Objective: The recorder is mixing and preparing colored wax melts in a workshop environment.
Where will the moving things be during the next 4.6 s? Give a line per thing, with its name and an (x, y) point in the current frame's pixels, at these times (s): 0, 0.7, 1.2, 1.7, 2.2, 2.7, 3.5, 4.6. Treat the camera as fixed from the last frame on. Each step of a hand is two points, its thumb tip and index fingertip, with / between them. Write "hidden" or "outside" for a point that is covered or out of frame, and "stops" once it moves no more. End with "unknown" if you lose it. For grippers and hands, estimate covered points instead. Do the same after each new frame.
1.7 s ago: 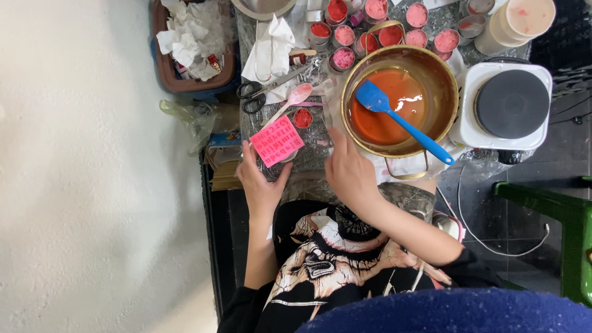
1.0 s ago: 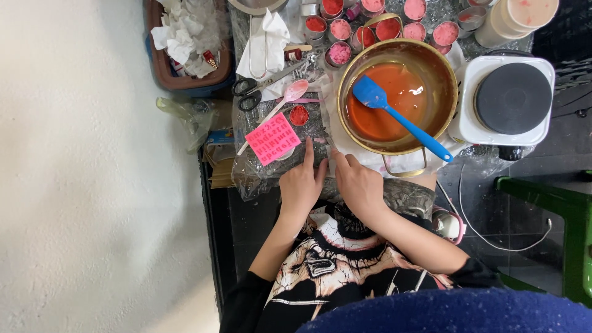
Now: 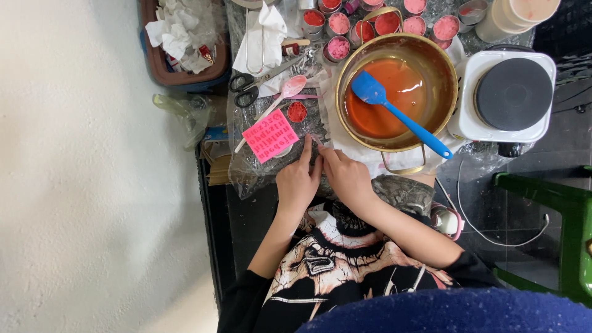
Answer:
small metal tweezers: (318, 142) (330, 140) (404, 119) (400, 122) (401, 126) (405, 125) (328, 147) (316, 141)
left hand: (320, 159)/(308, 135) (323, 145)/(316, 122) (321, 138)/(311, 124) (322, 140)/(318, 142) (379, 125)/(373, 120) (373, 134)/(375, 123) (317, 160)/(304, 136) (318, 160)/(306, 134)
right hand: (324, 160)/(323, 149) (341, 160)/(339, 147) (408, 142)/(410, 129) (405, 144)/(408, 131) (407, 148)/(407, 133) (413, 148)/(412, 133) (333, 163)/(331, 147) (335, 159)/(321, 143)

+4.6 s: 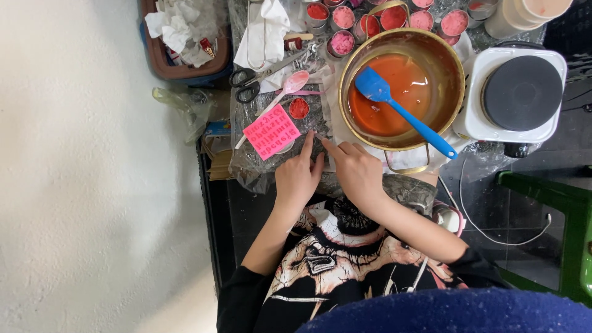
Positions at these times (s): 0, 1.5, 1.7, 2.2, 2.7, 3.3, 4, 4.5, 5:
small metal tweezers: (320, 138) (411, 136) (410, 136) (357, 151) (331, 139) (330, 143) (338, 146) (328, 144) (337, 152)
left hand: (321, 157)/(310, 131) (378, 133)/(376, 125) (375, 128)/(368, 124) (314, 155)/(314, 145) (323, 155)/(317, 131) (320, 154)/(312, 134) (323, 154)/(313, 131) (322, 154)/(316, 131) (328, 144)/(326, 135)
right hand: (339, 157)/(326, 140) (425, 155)/(421, 140) (425, 154)/(421, 139) (370, 167)/(368, 151) (349, 164)/(339, 144) (349, 168)/(337, 148) (353, 165)/(342, 148) (348, 165)/(334, 146) (358, 175)/(345, 155)

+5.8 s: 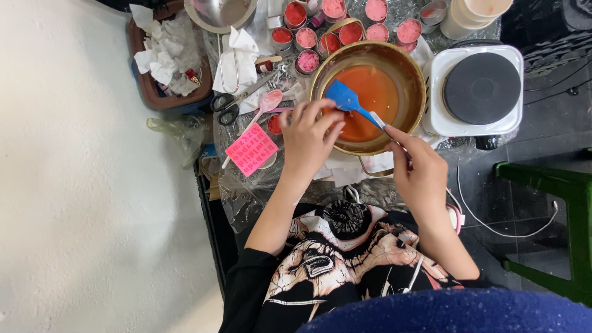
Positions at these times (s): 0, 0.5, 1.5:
small metal tweezers: (382, 125) (363, 126) (301, 127)
blue silicone spatula: (369, 117) (369, 117) (388, 115)
left hand: (342, 126)/(337, 122) (343, 130)/(337, 127) (301, 140)/(294, 130)
right hand: (394, 143)/(389, 127) (374, 146)/(376, 118) (415, 135)/(418, 124)

